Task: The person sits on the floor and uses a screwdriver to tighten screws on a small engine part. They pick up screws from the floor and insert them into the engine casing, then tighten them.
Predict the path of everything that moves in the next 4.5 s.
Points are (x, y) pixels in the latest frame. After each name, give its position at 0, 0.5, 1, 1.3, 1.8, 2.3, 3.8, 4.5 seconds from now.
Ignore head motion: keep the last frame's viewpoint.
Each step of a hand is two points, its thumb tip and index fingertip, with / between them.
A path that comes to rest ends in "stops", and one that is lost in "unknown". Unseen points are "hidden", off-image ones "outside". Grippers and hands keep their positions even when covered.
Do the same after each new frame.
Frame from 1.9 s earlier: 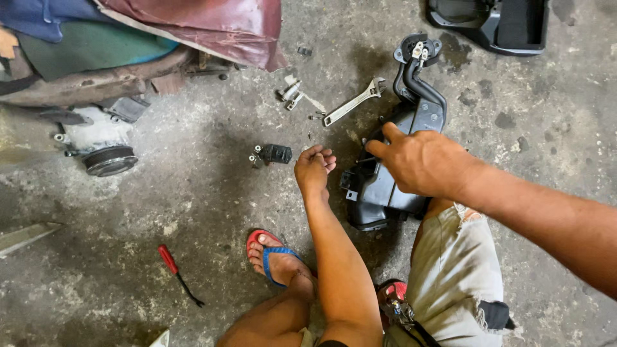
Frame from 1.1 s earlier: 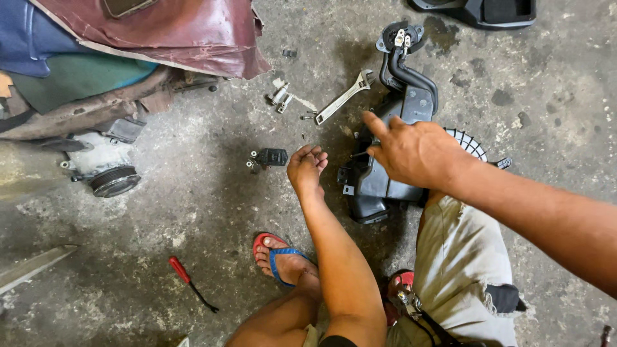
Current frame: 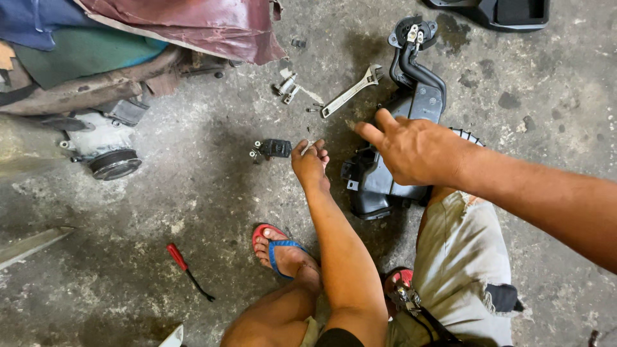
black-handled screwdriver: (376, 147) (377, 146) (380, 148) (379, 149) (378, 149) (376, 149) (379, 153) (380, 160)
left hand: (313, 148)/(307, 142) (313, 139)/(317, 143) (319, 140)/(321, 143) (319, 140)/(321, 143) (320, 140)/(322, 143) (320, 141)/(323, 143) (323, 142)/(324, 141) (328, 140)/(330, 139)
right hand: (386, 155)/(374, 128) (377, 148)/(391, 127) (391, 158)/(364, 126) (387, 157)/(365, 130) (381, 155)/(387, 135) (381, 154)/(391, 128) (387, 159)/(398, 144) (394, 171)/(398, 160)

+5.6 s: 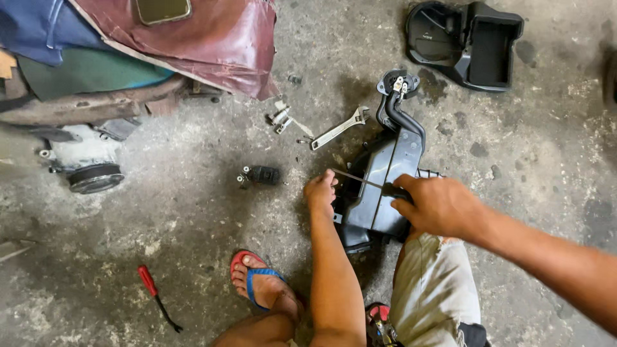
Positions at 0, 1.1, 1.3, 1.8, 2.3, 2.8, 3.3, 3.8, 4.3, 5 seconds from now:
black-handled screwdriver: (384, 188) (432, 187) (440, 160) (420, 137) (415, 138) (414, 139) (450, 175) (483, 179) (465, 171) (450, 177)
small silver screw: (332, 171) (361, 143) (369, 136) (368, 138) (367, 140) (368, 136) hidden hidden hidden hidden
left hand: (331, 173)/(333, 177) (356, 160)/(366, 164) (381, 167)/(388, 177) (385, 170)/(392, 180) (386, 170)/(394, 179) (377, 176)/(378, 172) (347, 159)/(343, 161) (375, 143)/(379, 150) (377, 148)/(383, 151) (374, 159)/(384, 157)
right hand: (399, 207)/(402, 190) (455, 210)/(462, 192) (460, 183)/(467, 167) (439, 152)/(435, 139) (432, 150)/(423, 138) (432, 153)/(427, 139) (474, 194)/(477, 179) (506, 201)/(517, 189) (489, 188)/(501, 176) (479, 196)/(487, 179)

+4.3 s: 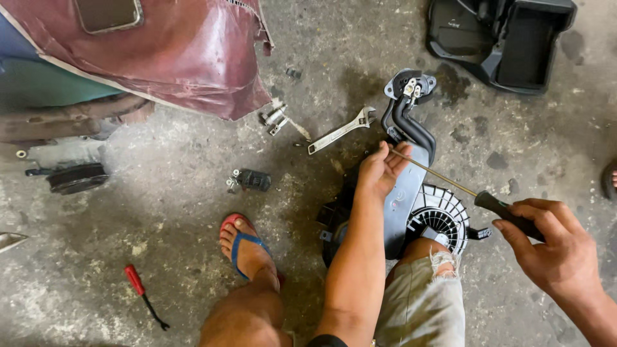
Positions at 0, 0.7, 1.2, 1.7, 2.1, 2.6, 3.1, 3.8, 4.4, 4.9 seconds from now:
black-handled screwdriver: (474, 196) (453, 203) (417, 174) (401, 161) (403, 158) (401, 155) (400, 148) (383, 139) (394, 138) (388, 144)
left hand: (383, 141)/(390, 144) (378, 153)/(390, 152) (384, 155)/(396, 154) (388, 155)/(399, 154) (388, 153)/(401, 152) (394, 149)/(400, 149) (387, 143)/(394, 151) (343, 145)/(340, 143) (336, 122)/(332, 118) (333, 160)/(330, 155)
right hand: (498, 221)/(517, 211) (482, 231)/(497, 214) (434, 195)/(444, 176) (416, 178)/(420, 160) (431, 171)/(418, 158) (430, 164)/(432, 152) (417, 152)/(420, 129) (389, 145)/(389, 117) (397, 137)/(402, 116) (391, 134)/(400, 106)

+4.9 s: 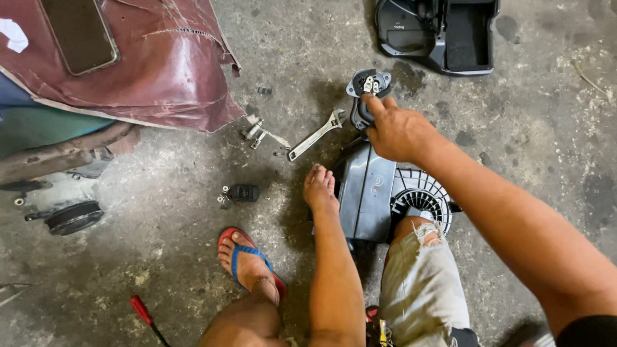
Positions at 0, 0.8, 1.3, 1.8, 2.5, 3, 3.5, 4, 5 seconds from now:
black-handled screwdriver: (368, 139) (376, 136) (380, 138) (383, 139) hidden hidden hidden (390, 155) (421, 167)
left hand: (323, 167)/(319, 164) (328, 156)/(325, 151) (333, 153)/(331, 149) (324, 153)/(322, 149) (321, 148)/(318, 144) (324, 142)/(323, 138) (329, 141)/(327, 136) (321, 139)/(327, 138) (347, 140)/(352, 140)
right hand: (369, 129)/(372, 106) (375, 135)/(387, 123) (386, 140)/(390, 119) (389, 134)/(402, 121) (377, 123)/(381, 124) (386, 130)/(383, 127) (378, 155)/(377, 152) (391, 165)/(396, 160) (443, 177)/(442, 171)

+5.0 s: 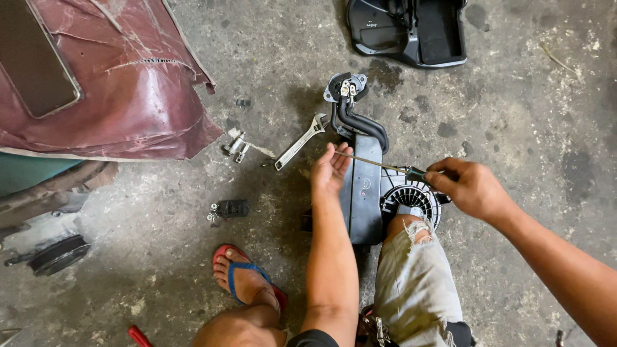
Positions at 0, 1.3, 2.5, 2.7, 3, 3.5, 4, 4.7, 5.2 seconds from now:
black-handled screwdriver: (405, 171) (361, 149) (350, 144) (342, 144) (353, 141) (350, 145) (356, 145) (361, 149) (344, 149)
left hand: (331, 145)/(336, 145) (358, 153)/(364, 151) (222, 224)/(213, 220) (212, 229)/(204, 225) (210, 227)/(199, 220) (192, 224)/(190, 220) (209, 228)/(203, 229) (213, 214)/(215, 211) (221, 206)/(214, 203)
right hand: (428, 179)/(427, 172) (377, 157)/(368, 149) (349, 138)/(365, 122) (353, 140)/(356, 112) (367, 134)/(368, 98) (362, 142)/(357, 121) (366, 131)/(374, 112) (375, 148)/(370, 114) (352, 139)/(356, 119)

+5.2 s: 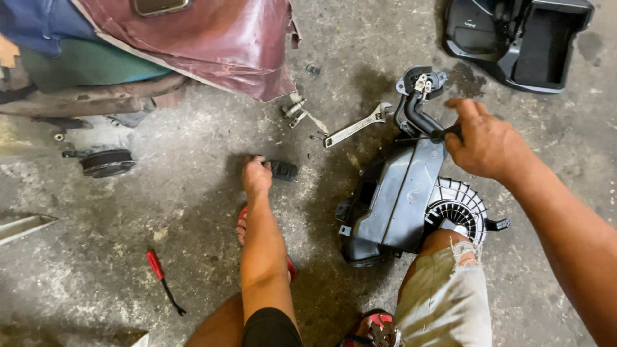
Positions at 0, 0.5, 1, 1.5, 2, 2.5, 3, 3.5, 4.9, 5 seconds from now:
black-handled screwdriver: (434, 137) (439, 137) (437, 131) (439, 130) (437, 131) (435, 127) (424, 129) (420, 125) (476, 184) (459, 241)
left hand: (269, 162)/(264, 158) (269, 158)/(265, 157) (271, 129)/(270, 128) (315, 114)/(308, 111) (319, 115)/(318, 110) (337, 115)/(338, 112) (318, 140)/(318, 140) (300, 210)/(305, 210) (339, 213)/(338, 211) (340, 215)/(340, 214)
right hand: (450, 128)/(457, 110) (458, 128)/(470, 112) (458, 119)/(467, 109) (454, 121)/(467, 97) (449, 119)/(465, 111) (447, 117)/(467, 113) (435, 110)/(458, 110) (435, 110)/(462, 109) (484, 199)/(496, 183) (476, 261)/(482, 239)

